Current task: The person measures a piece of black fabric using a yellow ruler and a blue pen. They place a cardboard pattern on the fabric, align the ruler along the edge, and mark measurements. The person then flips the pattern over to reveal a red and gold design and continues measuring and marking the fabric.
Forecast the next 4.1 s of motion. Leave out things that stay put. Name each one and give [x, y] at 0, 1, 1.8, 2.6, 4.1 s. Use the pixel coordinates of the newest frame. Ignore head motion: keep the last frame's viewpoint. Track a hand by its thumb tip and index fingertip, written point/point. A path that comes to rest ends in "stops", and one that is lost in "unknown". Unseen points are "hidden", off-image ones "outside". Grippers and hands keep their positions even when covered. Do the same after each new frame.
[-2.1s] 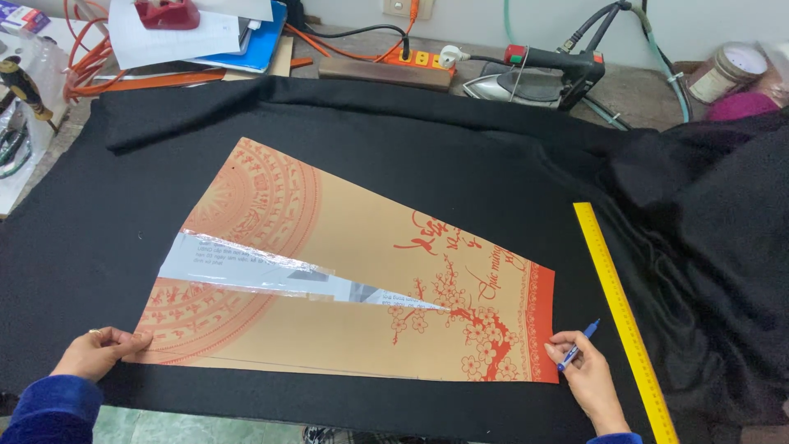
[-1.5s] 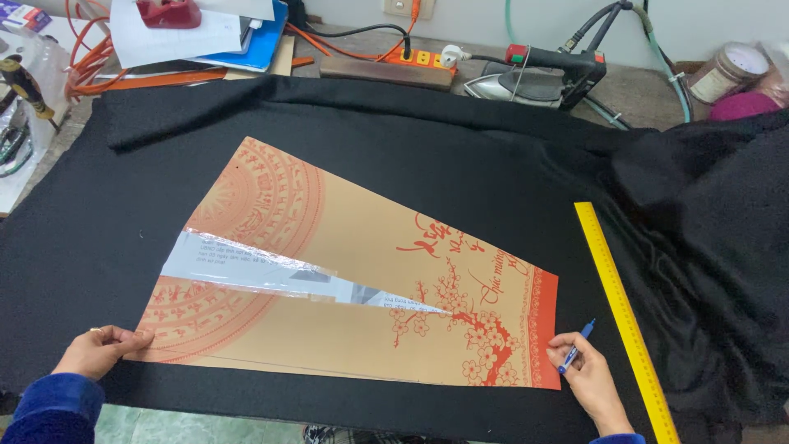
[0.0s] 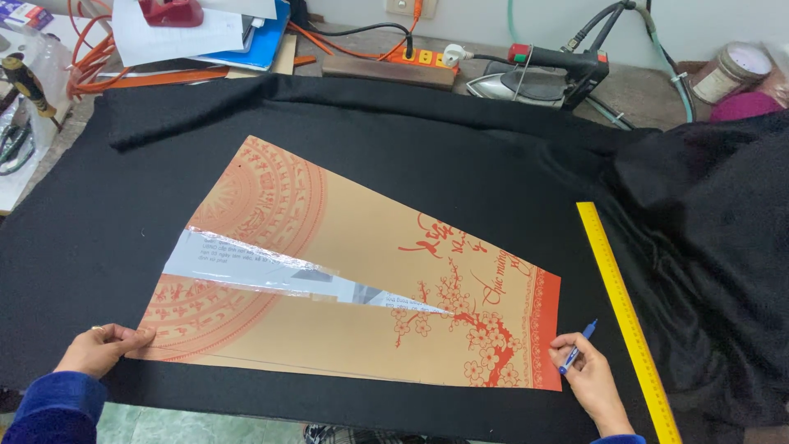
blue pen: [577, 348] [577, 347] [577, 347] [592, 362] [588, 363]
right hand: [550, 352]/[551, 350] [552, 353]/[552, 349] [550, 353]/[551, 349] [558, 361]/[565, 360] [555, 364]/[562, 361]

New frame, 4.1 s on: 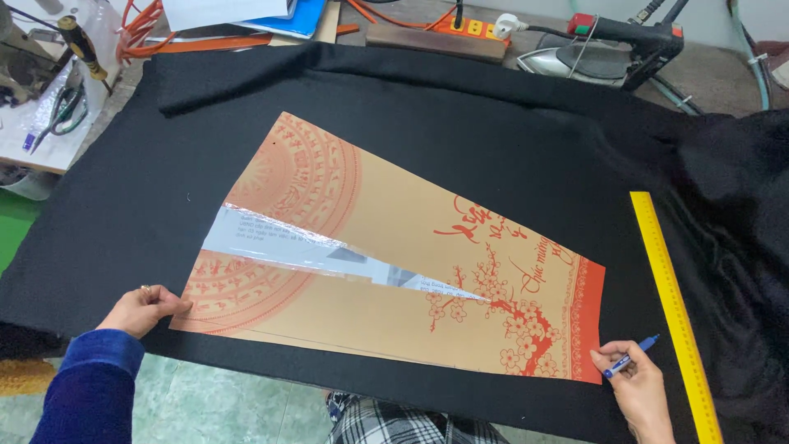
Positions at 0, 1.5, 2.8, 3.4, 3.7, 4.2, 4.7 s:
blue pen: [630, 356] [626, 350] [534, 283] [568, 292] stops
left hand: [189, 306]/[175, 310] [185, 303]/[169, 310] [371, 285]/[364, 248] [363, 275]/[346, 238] stops
right hand: [594, 355]/[601, 353] [591, 353]/[599, 351] [512, 289]/[518, 259] [544, 297]/[556, 262] [543, 297]/[556, 263] [541, 298]/[546, 274] [543, 297]/[545, 278]

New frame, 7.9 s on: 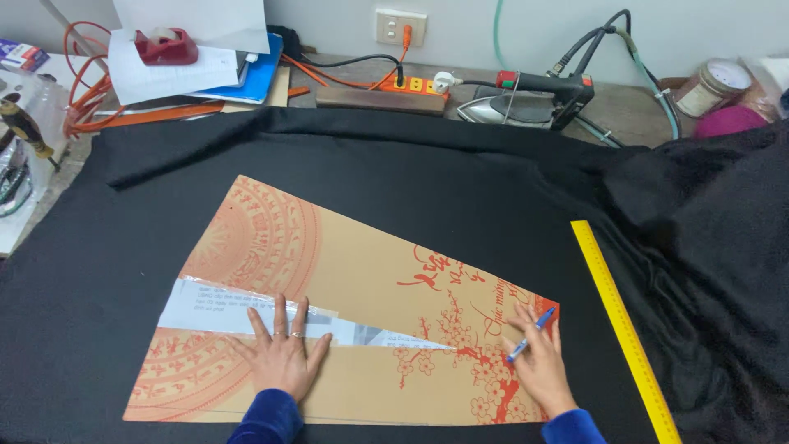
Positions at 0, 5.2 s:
blue pen: [531, 335] [548, 322]
right hand: [504, 340]/[506, 323] [521, 330]/[521, 313]

